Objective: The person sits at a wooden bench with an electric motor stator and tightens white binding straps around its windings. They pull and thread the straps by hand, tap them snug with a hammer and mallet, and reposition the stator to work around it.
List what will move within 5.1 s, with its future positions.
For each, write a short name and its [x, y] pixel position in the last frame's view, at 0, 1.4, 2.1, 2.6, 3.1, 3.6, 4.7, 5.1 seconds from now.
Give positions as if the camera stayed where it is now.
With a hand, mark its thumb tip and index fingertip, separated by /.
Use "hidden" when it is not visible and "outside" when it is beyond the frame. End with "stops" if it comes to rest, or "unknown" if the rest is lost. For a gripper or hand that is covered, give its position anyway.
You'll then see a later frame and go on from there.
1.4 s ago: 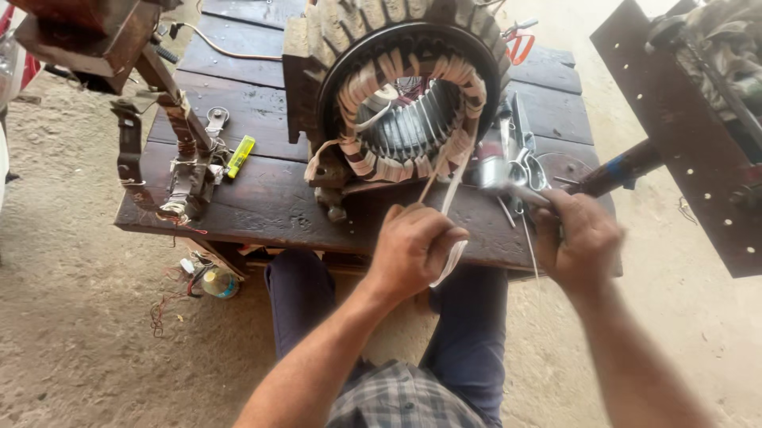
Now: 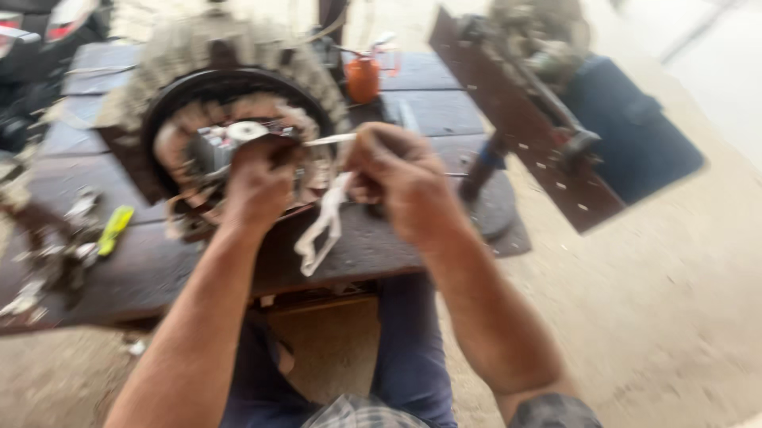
white binding strap: [327, 220] [348, 258] [232, 223] [278, 189] [281, 192] [284, 194] stops
left hand: [300, 151]/[309, 145] [318, 163]/[275, 120] [178, 286]/[182, 263] [328, 204]/[325, 177] [355, 200]/[349, 181] [360, 202]/[345, 195] stops
right hand: [366, 134]/[350, 157] [390, 174]/[379, 190] [376, 232]/[376, 227] [384, 246]/[379, 243] [392, 247]/[383, 247] [355, 185]/[348, 183] [357, 190]/[347, 191] [359, 191]/[349, 193]

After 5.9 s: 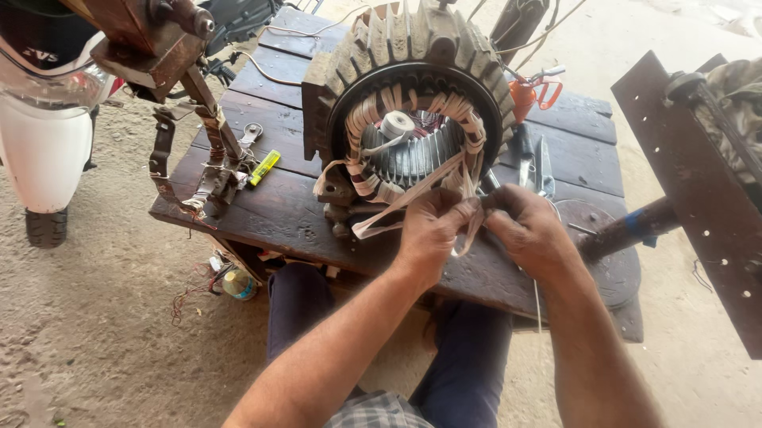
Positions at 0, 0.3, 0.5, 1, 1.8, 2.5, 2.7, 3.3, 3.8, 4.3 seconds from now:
white binding strap: [411, 196] [415, 194] [418, 193] [415, 194] [387, 267] [410, 291] [429, 265] [471, 270] [474, 269] [459, 258]
metal mallet with red tip: [519, 235] [519, 235] [519, 235] [519, 235] [519, 235] [519, 235] [519, 235] [528, 254] [498, 226] [525, 228]
left hand: [474, 199]/[473, 203] [476, 208]/[476, 205] [484, 217]/[486, 215] [483, 217]/[483, 215] [392, 354]/[402, 360] [421, 405]/[423, 413] [420, 360]/[421, 359] [466, 260]/[475, 258] [468, 265]/[476, 258] [460, 262]/[471, 257]
right hand: [494, 214]/[486, 207] [493, 190]/[477, 199] [473, 185]/[468, 191] [480, 181]/[486, 179] [483, 193]/[485, 183] [431, 222]/[469, 227] [452, 267]/[458, 271] [519, 248]/[535, 243] [503, 229]/[511, 211] [496, 211]/[524, 222]

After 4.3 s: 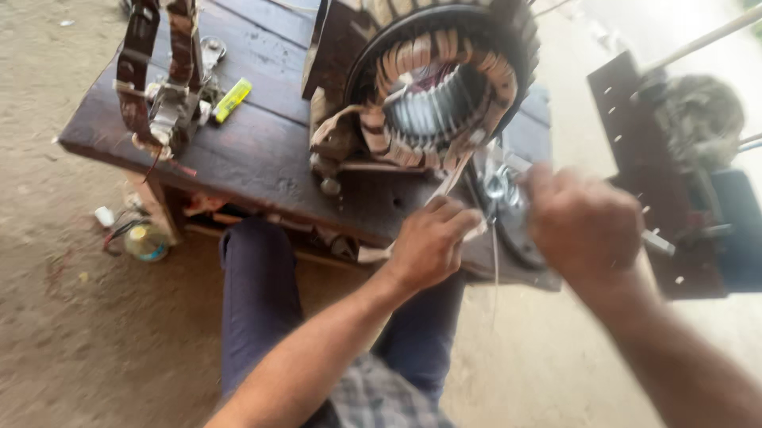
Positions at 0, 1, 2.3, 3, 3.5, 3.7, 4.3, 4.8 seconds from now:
white binding strap: [467, 220] [457, 214] [464, 228] [476, 250] [433, 252] [433, 252] [448, 227] [371, 170]
metal mallet with red tip: [542, 196] [514, 155] [507, 219] [547, 225] [598, 232] stops
left hand: [467, 223]/[480, 220] [454, 222]/[467, 218] [455, 229]/[463, 222] [474, 205]/[487, 183] [467, 139]/[457, 137] [463, 144]/[455, 144] [469, 151]/[465, 149] [238, 166]/[256, 203]
right hand: [522, 178]/[547, 190] [506, 174]/[530, 186] [505, 227]/[507, 239] [529, 177]/[510, 179] [543, 200]/[527, 203] [540, 202]/[525, 202] [535, 199]/[519, 199] [505, 227]/[496, 222]

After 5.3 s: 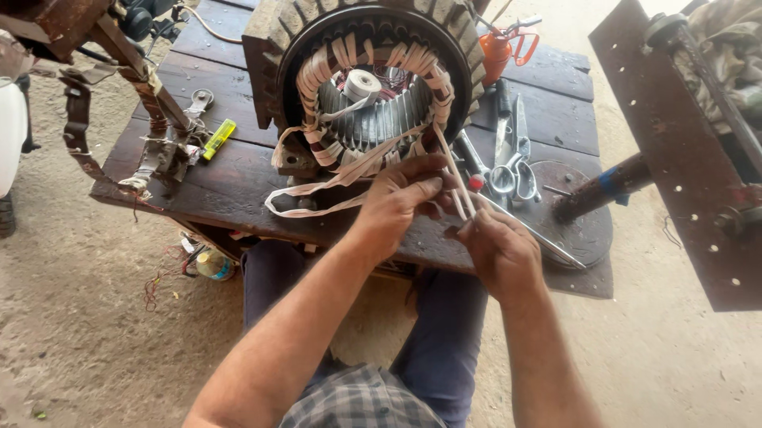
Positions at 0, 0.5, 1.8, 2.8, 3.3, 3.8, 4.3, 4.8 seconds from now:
white binding strap: [339, 181] [345, 180] [351, 179] [346, 178] [341, 179] [337, 182] [383, 205] [301, 246]
left hand: [438, 177]/[450, 161] [452, 176]/[458, 178] [450, 187]/[450, 186] [446, 163]/[448, 166] [430, 171]/[434, 167] [434, 181]/[431, 178] [411, 206]/[411, 212] [417, 292]/[397, 297]
right hand: [489, 214]/[464, 210] [489, 204]/[470, 209] [468, 187]/[456, 178] [470, 177]/[460, 173] [417, 148]/[417, 154] [444, 162]/[447, 166] [447, 159]/[442, 166] [443, 139]/[441, 147]

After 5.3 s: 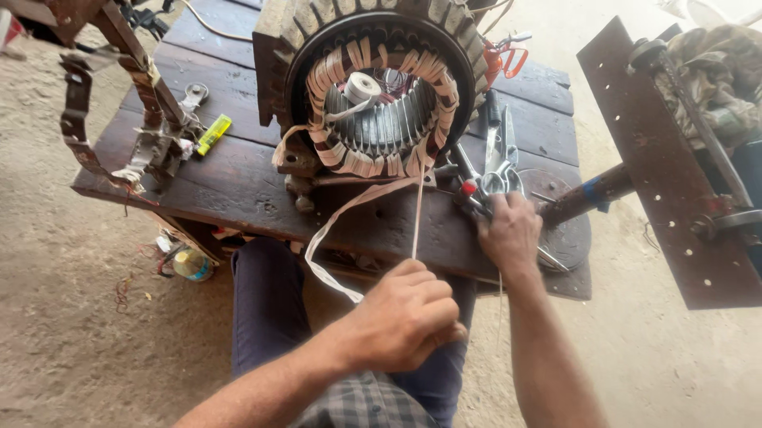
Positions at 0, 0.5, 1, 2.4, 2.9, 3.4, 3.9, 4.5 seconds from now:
white binding strap: [312, 250] [314, 261] [315, 264] [304, 270] [303, 268] stops
metal mallet with red tip: [500, 224] [478, 217] [486, 186] [365, 156] [441, 152] [435, 100] [445, 146] [450, 191]
left hand: [461, 332]/[435, 324] [464, 332]/[438, 334] [465, 337]/[439, 337] [451, 335]/[428, 333] [442, 340]/[422, 337] [436, 332]/[420, 331] [433, 329]/[415, 331] [432, 332]/[411, 335]
right hand: [476, 208]/[489, 199] [477, 192]/[477, 196] [506, 173]/[479, 192] [436, 129]/[430, 117] [455, 118]/[476, 126] [465, 122]/[487, 122] [452, 149]/[489, 129] [459, 176]/[472, 155]

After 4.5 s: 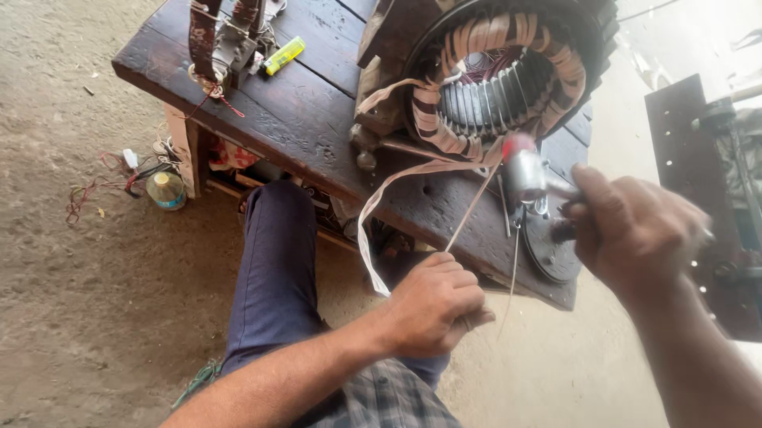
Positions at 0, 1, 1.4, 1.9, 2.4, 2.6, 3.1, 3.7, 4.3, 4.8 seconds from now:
white binding strap: [362, 224] [392, 219] [408, 214] [424, 226] [375, 234] [374, 231] [375, 230] [467, 216] [459, 222] [466, 179]
metal mallet with red tip: [574, 194] [555, 240] stops
left hand: [490, 317]/[465, 315] [487, 326]/[466, 324] [501, 345]/[478, 340] [502, 353]/[483, 347] [424, 348]/[410, 348] [413, 343]/[399, 348] [386, 323]/[380, 339] [487, 211]/[469, 188] [479, 202]/[473, 205] [479, 204]/[479, 201]
right hand: [567, 182]/[580, 165] [530, 145]/[523, 136] [536, 146]/[540, 147] [535, 173]/[545, 158] [466, 250]/[445, 246] [463, 230]/[449, 226] [454, 232]/[447, 231] [472, 238]/[466, 231] [476, 239]/[467, 233] [493, 177]/[477, 183]

